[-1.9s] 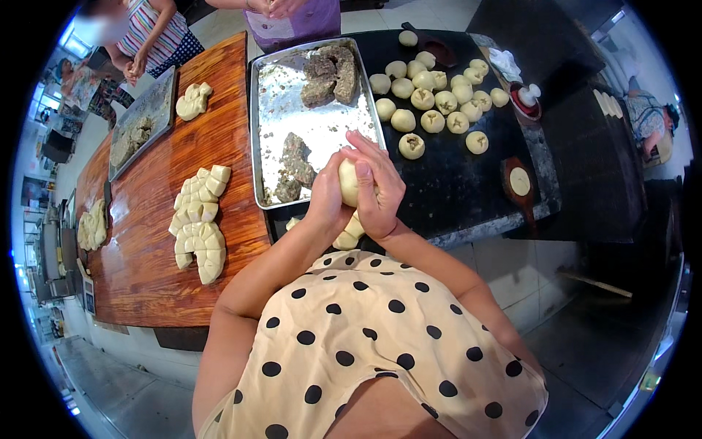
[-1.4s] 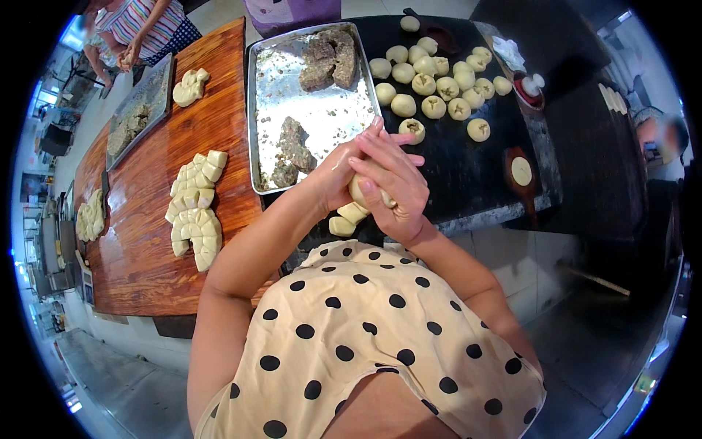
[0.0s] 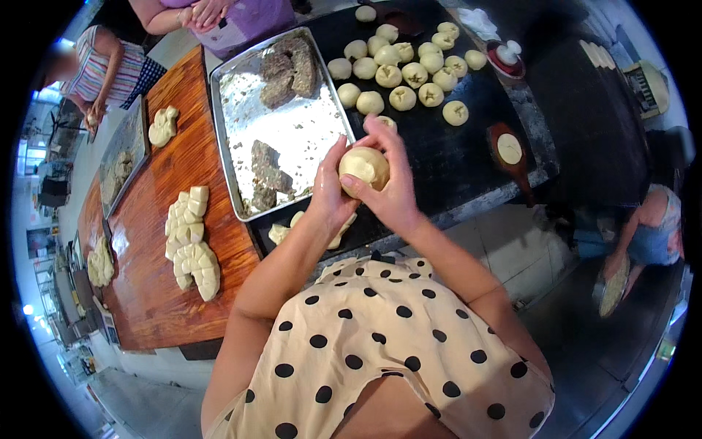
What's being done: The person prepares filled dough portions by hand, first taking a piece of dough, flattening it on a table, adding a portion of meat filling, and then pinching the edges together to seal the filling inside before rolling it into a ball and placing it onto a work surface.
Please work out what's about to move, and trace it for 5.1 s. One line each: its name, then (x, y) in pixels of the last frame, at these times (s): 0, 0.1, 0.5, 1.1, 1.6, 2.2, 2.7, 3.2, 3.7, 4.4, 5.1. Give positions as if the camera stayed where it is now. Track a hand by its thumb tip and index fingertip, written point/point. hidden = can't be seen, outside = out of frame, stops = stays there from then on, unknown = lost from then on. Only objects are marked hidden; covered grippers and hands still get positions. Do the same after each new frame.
smooth filled dough ball: (363, 171) (356, 177) (354, 176) (360, 178) (366, 174) (479, 121) (477, 105) stops
pale dough piece: (342, 218) (342, 218) (342, 218) (342, 218) (342, 218) (342, 218) (342, 218) (342, 220) (410, 200) (398, 205) (410, 194)
left hand: (342, 139)/(375, 141) (335, 134)/(369, 134) (324, 124)/(364, 121) (347, 147)/(357, 140) (347, 149)/(354, 148) (337, 188)/(351, 191) (312, 232)/(310, 228) (345, 241)/(328, 209) (338, 239)/(333, 215) (339, 231)/(338, 214) (332, 242)/(332, 226)
right hand: (347, 174)/(365, 134) (334, 195)/(348, 136) (335, 174)/(334, 151) (347, 161)/(337, 156) (355, 165)/(342, 164) (506, 105)/(492, 101) (424, 149)/(420, 143) (353, 223)/(336, 210) (401, 191)/(421, 191) (393, 176)/(412, 157) (379, 175)/(393, 153)

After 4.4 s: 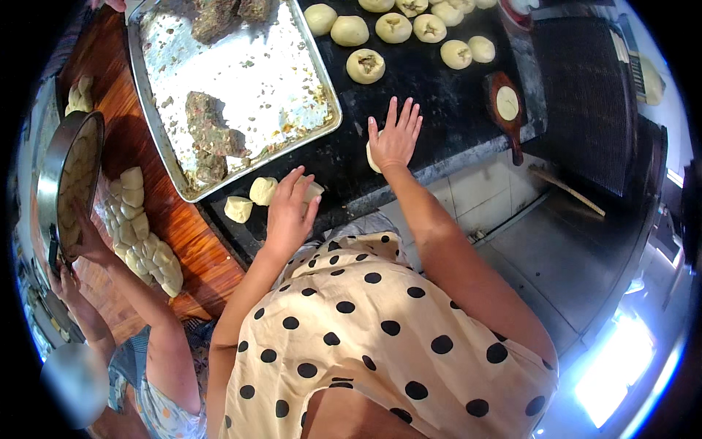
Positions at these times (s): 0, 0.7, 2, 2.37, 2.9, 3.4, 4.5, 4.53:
pale dough piece: (380, 155) (395, 144) (383, 154) (271, 185) (229, 234) (217, 191) (281, 137) (284, 138)
lump of meat filling: hidden hidden (201, 103) (201, 103) (211, 107) (225, 91) (286, 139) (290, 142)
left hand: (315, 198)/(312, 177) (310, 219)/(308, 198) (334, 182)/(329, 166) (243, 177)/(272, 159) (224, 235)/(231, 218) (200, 187)/(218, 168) (248, 121)/(266, 101) (250, 121)/(265, 101)
right hand: (372, 119)/(397, 98) (355, 117)/(374, 92) (389, 160)/(398, 149) (275, 136)/(275, 119) (225, 90)/(208, 97) (228, 115)/(234, 78) (318, 78)/(280, 87) (315, 79)/(282, 85)

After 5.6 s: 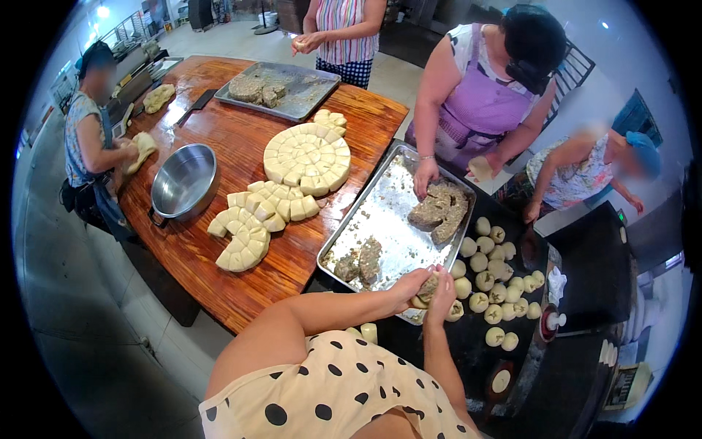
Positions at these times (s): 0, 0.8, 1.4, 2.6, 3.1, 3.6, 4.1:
pale dough piece: (424, 292) (409, 292) (416, 294) (432, 283) (432, 306) (431, 329) (421, 326)
lump of meat filling: (428, 288) (413, 293) (419, 295) (435, 289) (435, 314) (436, 339) (425, 329)
left hand: (433, 268)/(439, 275) (416, 274)/(419, 276) (409, 258)/(422, 276) (434, 271)/(443, 267) (439, 294)/(446, 289) (443, 321)/(449, 299) (429, 317)/(440, 312)
right hand: (444, 271)/(436, 267) (428, 283)/(427, 273) (433, 283)/(426, 272) (434, 287)/(452, 270) (404, 318)/(472, 288) (410, 325)/(461, 314) (396, 328)/(445, 310)

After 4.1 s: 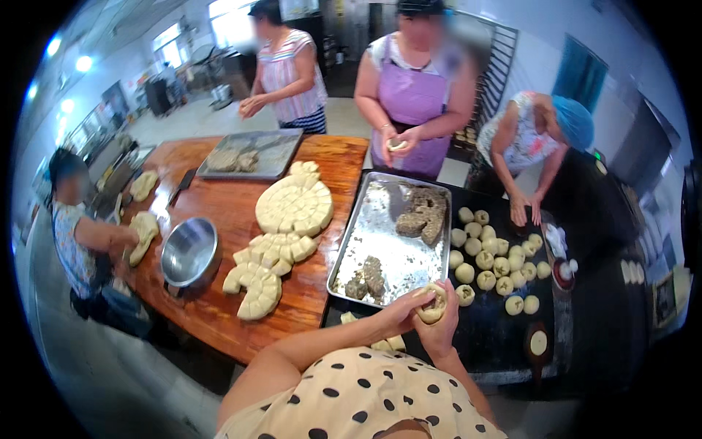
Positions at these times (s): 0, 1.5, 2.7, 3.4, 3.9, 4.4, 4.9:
pale dough piece: (430, 303) (429, 316) (435, 309) (437, 304) (449, 307) (435, 308) (417, 301)
lump of meat filling: (432, 302) (429, 317) (438, 311) (441, 301) (464, 307) hidden hidden
left hand: (433, 291)/(443, 287) (433, 305)/(441, 306) (434, 296)/(440, 289) (419, 270)/(439, 262) (432, 269)/(445, 255) (412, 254)/(454, 267) (412, 270)/(434, 278)
right hand: (410, 313)/(444, 280) (415, 330)/(433, 290) (419, 312)/(438, 285) (436, 301)/(445, 275) (446, 302)/(453, 290) (431, 295)/(436, 294) (423, 292)/(426, 273)

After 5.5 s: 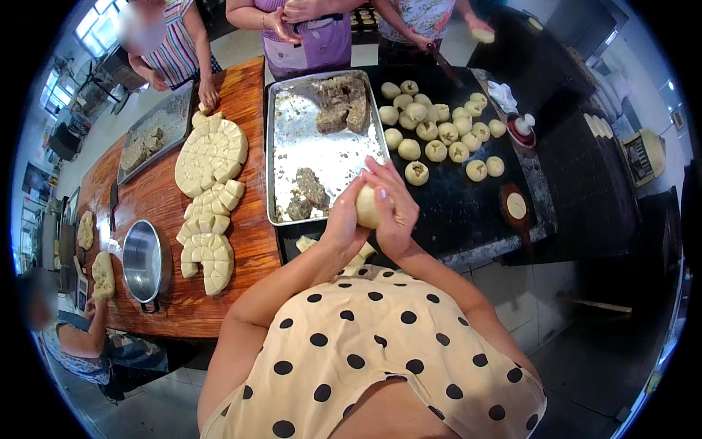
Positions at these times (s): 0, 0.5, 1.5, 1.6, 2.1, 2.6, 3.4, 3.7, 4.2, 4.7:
pale dough piece: (370, 205) (376, 209) (387, 233) (392, 233) (471, 191) (490, 165) stops
pale dough piece: (364, 250) (364, 250) (364, 250) (364, 250) (364, 250) (364, 250) (356, 251) (397, 236) (421, 242) (412, 242)
left hand: (352, 170)/(376, 171) (363, 175)/(385, 183) (383, 209)/(392, 208) (387, 212)/(394, 211) (412, 204)/(416, 211) (352, 247)/(355, 253) (348, 270)/(349, 252) (358, 268)/(358, 253) (376, 259)/(377, 256) (372, 256)/(373, 253)
right hand: (384, 188)/(369, 174) (383, 186)/(373, 182) (397, 212)/(394, 208) (403, 213)/(400, 210) (490, 175)/(476, 177) (498, 146)/(496, 149) (367, 257)/(354, 246) (390, 244)/(405, 234) (416, 217)/(436, 211) (408, 216)/(428, 203)

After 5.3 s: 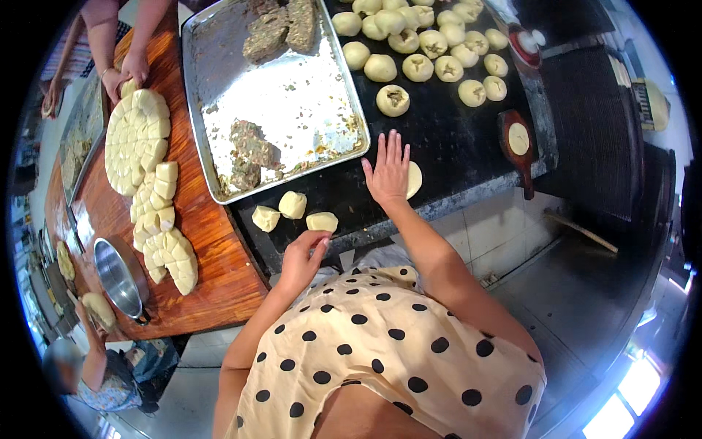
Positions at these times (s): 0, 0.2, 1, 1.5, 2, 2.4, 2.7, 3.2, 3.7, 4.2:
pale dough piece: (405, 180) (405, 179) (398, 180) (324, 225) (268, 251) (254, 230) (263, 193) (290, 177) (307, 173) (305, 178)
lump of meat filling: (264, 155) (264, 155) (264, 155) (264, 155) (265, 148) (282, 145) (275, 173) (289, 166) (309, 170) (303, 175)
left hand: (327, 240)/(329, 234) (328, 241)/(330, 237) (343, 226)/(344, 220) (300, 198)/(332, 197) (257, 240)/(268, 229) (245, 220)/(256, 211) (246, 182)/(264, 170) (268, 162)/(285, 145) (293, 159)/(293, 138) (287, 155)/(291, 140)
right hand: (368, 156)/(388, 131) (368, 158)/(388, 134) (405, 172)/(415, 166) (336, 201)/(337, 187) (272, 161)/(272, 130) (286, 157)/(287, 127) (290, 186)/(272, 136) (303, 161)/(312, 115) (321, 133)/(309, 121) (304, 143)/(299, 134)

